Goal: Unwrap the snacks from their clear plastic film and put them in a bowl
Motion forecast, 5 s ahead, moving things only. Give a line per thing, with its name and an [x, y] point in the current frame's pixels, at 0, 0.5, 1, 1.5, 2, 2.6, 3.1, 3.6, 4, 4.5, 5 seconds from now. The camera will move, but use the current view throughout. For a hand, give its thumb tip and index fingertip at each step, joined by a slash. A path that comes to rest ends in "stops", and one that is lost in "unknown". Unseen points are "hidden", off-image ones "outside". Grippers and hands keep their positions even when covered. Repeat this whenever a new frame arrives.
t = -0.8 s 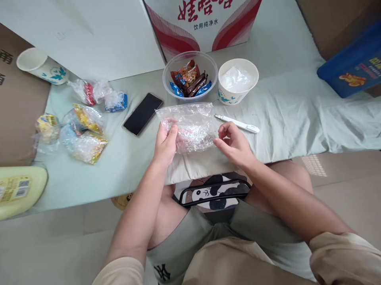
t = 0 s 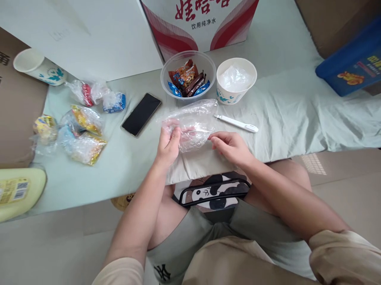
clear plastic film: [190, 127] [195, 124] [198, 127] [196, 125] [198, 126] [202, 135] [202, 137] [204, 144] [201, 137] [196, 137] [200, 141]
left hand: [179, 127]/[179, 125] [185, 130]/[188, 125] [186, 130]/[188, 126] [182, 128]/[183, 124] [184, 128]/[185, 124] [191, 130]/[189, 125] [192, 136]/[190, 134] [182, 136]/[185, 141] [190, 141]/[183, 127] [198, 137]/[198, 139] [201, 144]/[201, 146]
right hand: [210, 139]/[208, 143] [217, 130]/[214, 126] [211, 134]/[214, 133] [210, 136]/[215, 126] [214, 137]/[218, 126] [212, 138]/[217, 122] [213, 136]/[213, 133] [229, 124]/[223, 137] [213, 138]/[218, 121] [205, 152]/[203, 154] [202, 149]/[207, 150]

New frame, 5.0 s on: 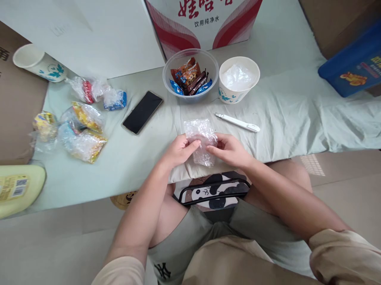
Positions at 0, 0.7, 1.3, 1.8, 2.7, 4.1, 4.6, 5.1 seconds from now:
clear plastic film: [201, 140] [207, 148] [210, 136] [210, 133] [251, 42] hidden hidden hidden
white paper cup with teal pattern: [238, 81] [238, 81] [238, 81] [238, 81] [238, 81] hidden [256, 75] outside
left hand: [202, 143]/[202, 145] [195, 137]/[198, 143] [207, 143]/[201, 134] [202, 143]/[192, 121] [197, 141]/[197, 139] [201, 145]/[201, 146] [203, 146]/[203, 147] [205, 145]/[205, 145]
right hand: [203, 148]/[208, 149] [219, 133]/[210, 145] [215, 133]/[219, 119] [215, 135]/[218, 137] [253, 62]/[255, 61] unknown

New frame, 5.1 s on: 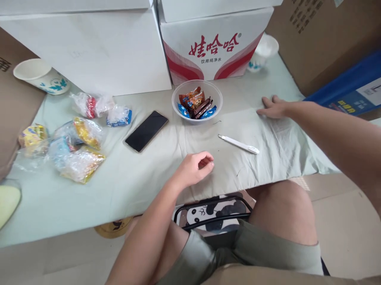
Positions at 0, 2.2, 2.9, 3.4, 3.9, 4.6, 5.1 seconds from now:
white paper cup with teal pattern: [41, 77] [266, 96] [246, 104] stops
white craft knife: [239, 144] [239, 144] [239, 144] [239, 144] [239, 144] [233, 141] [221, 146]
clear plastic film: [80, 165] [80, 165] [80, 165] [86, 177] [190, 136] [185, 139] [190, 139]
yellow snack packet: [85, 167] [85, 167] [85, 167] [87, 179] [184, 137] [185, 139] [188, 138]
left hand: [213, 166]/[212, 166] [202, 163]/[202, 167] unknown

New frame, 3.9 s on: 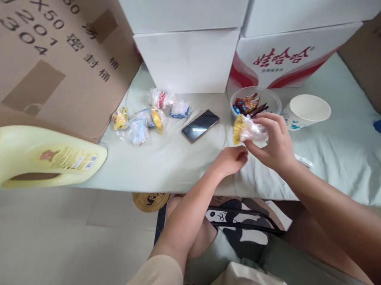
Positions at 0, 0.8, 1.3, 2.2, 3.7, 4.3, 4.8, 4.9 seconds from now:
white craft knife: [301, 159] [288, 145] [279, 145] [288, 139] [324, 141] stops
clear plastic film: [251, 130] [238, 134] [241, 135] [251, 141] [252, 159] [262, 153] [258, 172] [257, 172]
yellow snack packet: [245, 130] [235, 135] [236, 135] [244, 140] [261, 153] [255, 153] [247, 162] [247, 164]
left hand: [245, 156]/[247, 157] [244, 136]/[229, 125] [241, 143]/[236, 127] [251, 147]/[244, 134] [238, 147]/[236, 142] [247, 151]/[247, 152] [242, 174]/[243, 174] [239, 165]/[238, 160]
right hand: [245, 138]/[246, 121] [282, 146]/[279, 140] [274, 148]/[265, 147] [283, 143]/[276, 138] [296, 151]/[286, 150] [302, 156]/[293, 161] [277, 168]/[268, 166] [271, 168]/[261, 159]

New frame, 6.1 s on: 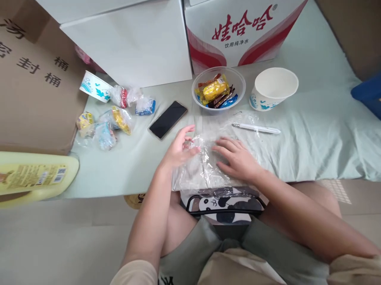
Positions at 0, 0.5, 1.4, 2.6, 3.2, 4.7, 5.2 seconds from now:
clear plastic film: [213, 158] [214, 155] [215, 156] [215, 152] [216, 140] [216, 143] [217, 145]
left hand: [202, 148]/[197, 130] [171, 120]/[172, 127] [192, 147]/[194, 152] [184, 141]/[183, 139] [185, 132]/[181, 136] [213, 144]/[210, 138] [208, 141]/[207, 137]
right hand: [216, 161]/[210, 151] [220, 159]/[214, 145] [236, 142]/[230, 138] [244, 135]/[243, 136] [245, 128]/[248, 129] [225, 144]/[222, 145] [228, 139]/[222, 136]

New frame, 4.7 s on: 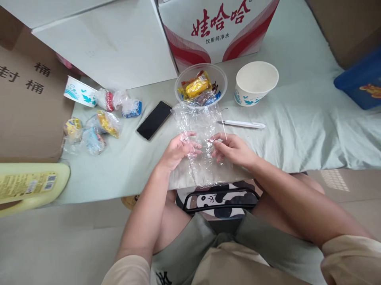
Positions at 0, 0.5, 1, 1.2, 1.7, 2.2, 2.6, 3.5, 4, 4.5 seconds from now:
clear plastic film: [201, 142] [202, 144] [202, 144] [201, 150] [205, 150] [201, 152] [199, 148] [203, 146] [206, 135] [207, 142]
left hand: [197, 143]/[196, 138] [192, 141]/[193, 136] [185, 141]/[183, 138] [184, 140]/[184, 140] [187, 142]/[190, 141] [192, 145]/[184, 131] [187, 144]/[178, 127] [183, 140]/[183, 139] [191, 140]/[181, 130] [208, 144]/[207, 138]
right hand: [209, 143]/[208, 144] [211, 138]/[207, 135] [218, 143]/[215, 146] [216, 146]/[210, 134] [219, 145]/[217, 156] [215, 145]/[213, 127] [212, 141]/[214, 125] [223, 133]/[216, 135] [218, 138]/[222, 128] [209, 147]/[209, 147]

